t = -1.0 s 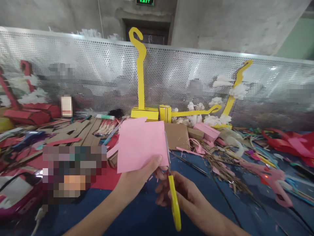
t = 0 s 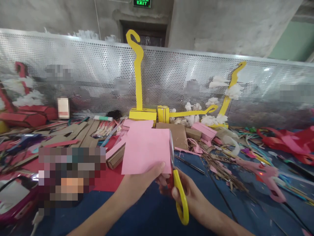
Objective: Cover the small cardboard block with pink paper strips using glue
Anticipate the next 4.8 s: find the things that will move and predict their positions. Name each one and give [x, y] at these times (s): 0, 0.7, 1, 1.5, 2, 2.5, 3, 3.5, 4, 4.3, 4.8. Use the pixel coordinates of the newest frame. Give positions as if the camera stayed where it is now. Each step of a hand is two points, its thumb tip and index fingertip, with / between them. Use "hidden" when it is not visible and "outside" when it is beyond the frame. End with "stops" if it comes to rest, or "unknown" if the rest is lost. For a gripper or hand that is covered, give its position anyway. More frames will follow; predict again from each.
pink paper sheet: [146, 149] [148, 151] [148, 151] [148, 152] [149, 150] [148, 150] [146, 149] [144, 147] [146, 144] [157, 153] [165, 156]
yellow and red handled scissors: [175, 172] [175, 171] [176, 170] [175, 170] [176, 169] [176, 169] [183, 167] [181, 169] [184, 168] [200, 164] [199, 163]
left hand: [164, 162]/[167, 177] [166, 165]/[170, 185] [166, 165]/[170, 185] [165, 165]/[169, 184] [164, 165]/[165, 183] [163, 166]/[164, 179] [161, 162]/[163, 175] [158, 159]/[159, 173] [160, 160]/[160, 175] [168, 172]/[167, 190] [164, 165]/[161, 174]
right hand: [172, 190]/[165, 183] [174, 180]/[167, 183] [174, 178]/[168, 185] [174, 178]/[167, 184] [172, 177]/[166, 182] [172, 179]/[168, 184] [181, 175]/[171, 171] [175, 179]/[169, 178] [176, 174]/[172, 172] [182, 164]/[181, 163] [182, 164]/[185, 169]

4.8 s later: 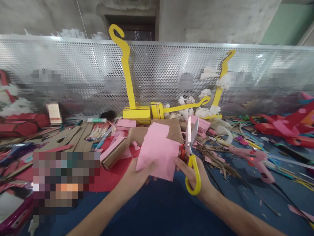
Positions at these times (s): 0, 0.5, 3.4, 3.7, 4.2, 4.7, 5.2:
pink paper sheet: [158, 152] [151, 147] [109, 135] [109, 136] [153, 152] [162, 150] [161, 151]
yellow and red handled scissors: [191, 155] [189, 151] [184, 154] [184, 154] [182, 158] [189, 153] [190, 152]
small cardboard block with pink strips: [114, 152] [114, 152] [114, 152] [114, 152] [114, 152] [119, 147] [133, 150]
left hand: [157, 160]/[155, 170] [148, 155]/[141, 167] [98, 140]/[96, 140] [100, 138]/[98, 136] [144, 146]/[144, 144] [121, 146]/[116, 149] [139, 144]/[138, 136]
right hand: [174, 158]/[178, 162] [176, 152]/[178, 154] [171, 159]/[176, 156] [171, 160]/[176, 156] [167, 161]/[171, 160] [172, 155]/[179, 156] [173, 155]/[178, 155]

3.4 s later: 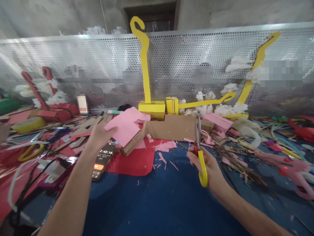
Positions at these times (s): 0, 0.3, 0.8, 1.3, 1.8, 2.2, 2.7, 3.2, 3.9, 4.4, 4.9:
pink paper sheet: [127, 126] [126, 127] [167, 145] [177, 145] [175, 145] [175, 148] [177, 147] [177, 147] [176, 143] [166, 139] [169, 166]
yellow and red handled scissors: [200, 151] [200, 151] [198, 155] [205, 150] [207, 150] [205, 150] [206, 150] [206, 150] [210, 148] [212, 148] [202, 153]
small cardboard block with pink strips: [132, 143] [132, 143] [132, 143] [136, 137] [151, 140] [155, 145] [156, 146] [156, 146] [153, 142] [150, 138] [161, 150]
left hand: [117, 129]/[115, 129] [120, 127]/[117, 126] [159, 138]/[158, 136] [137, 137]/[132, 139] [155, 136]/[153, 128] [159, 139]/[157, 131] [164, 146]/[158, 130] [164, 147]/[156, 130] [160, 142]/[156, 130] [158, 139]/[153, 130] [165, 158]/[165, 143]
right hand: [186, 154]/[191, 152] [186, 155]/[190, 152] [182, 156]/[185, 156] [187, 150]/[193, 153] [188, 151]/[193, 151] [186, 154]/[193, 155] [187, 153]/[193, 154] [186, 153]/[193, 153] [193, 148]/[198, 151] [195, 146]/[200, 150] [187, 160]/[194, 156]

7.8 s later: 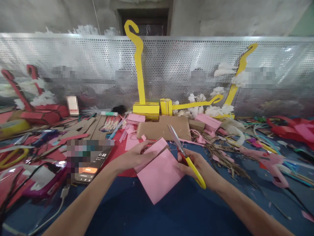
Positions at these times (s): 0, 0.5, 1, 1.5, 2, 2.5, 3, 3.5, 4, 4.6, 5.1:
pink paper sheet: [160, 174] [160, 175] [161, 177] [161, 175] [171, 150] [165, 144] [147, 124] [141, 123] [142, 138] [149, 141] [168, 131]
yellow and red handled scissors: [186, 157] [186, 158] [185, 157] [186, 156] [201, 142] [203, 143] [187, 150] [182, 153] [189, 146] [188, 146] [207, 142]
small cardboard block with pink strips: [153, 153] [153, 154] [153, 154] [153, 152] [137, 147] [129, 152] stops
left hand: [158, 152]/[159, 144] [157, 159]/[159, 145] [157, 165]/[159, 145] [156, 161]/[157, 143] [142, 136]/[142, 134] [158, 148]/[155, 156] [141, 131]/[139, 135] [134, 129]/[133, 131] [134, 135]/[130, 140] [144, 137]/[141, 139] [161, 125]/[159, 128]
right hand: [174, 169]/[182, 164] [175, 170]/[181, 167] [173, 170]/[181, 166] [173, 167]/[180, 163] [186, 145]/[191, 147] [187, 144]/[192, 146] [182, 153]/[180, 154] [181, 161]/[179, 163] [186, 148]/[180, 154] [185, 150]/[182, 155] [191, 143]/[194, 147]

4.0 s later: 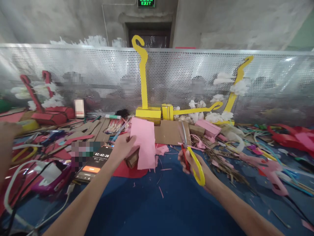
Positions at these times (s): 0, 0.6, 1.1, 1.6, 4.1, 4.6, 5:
pink paper sheet: [144, 141] [150, 144] [168, 135] [176, 155] hidden hidden [137, 121]
yellow and red handled scissors: [188, 149] [188, 150] [205, 147] [207, 147] [175, 165] stops
left hand: [137, 137]/[133, 142] [146, 140]/[143, 142] [162, 128]/[160, 132] [175, 149]/[173, 154] unknown
right hand: [185, 151]/[180, 157] [184, 153]/[181, 158] [190, 146]/[193, 150] [189, 148]/[196, 150] [176, 178]/[171, 176] [172, 176]/[172, 178] [168, 178]/[174, 178]

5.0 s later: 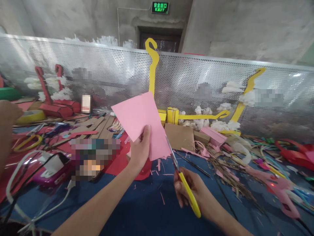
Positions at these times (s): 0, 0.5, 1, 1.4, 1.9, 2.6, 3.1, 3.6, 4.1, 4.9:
pink paper sheet: [144, 122] [145, 123] [153, 129] [157, 131] [155, 132] [166, 142] [165, 143] [168, 149] [165, 150] [165, 153]
yellow and red handled scissors: [180, 172] [180, 174] [181, 172] [182, 170] [181, 170] [188, 171] [185, 168] [189, 167] [186, 168] [184, 165]
left hand: [149, 129]/[147, 126] [151, 128]/[148, 128] [158, 131]/[158, 131] [160, 134]/[157, 131] [161, 132]/[158, 127] [169, 140]/[166, 137] [166, 140]/[165, 145] [170, 145]/[169, 146] [168, 147]/[164, 149] [171, 148]/[166, 148]

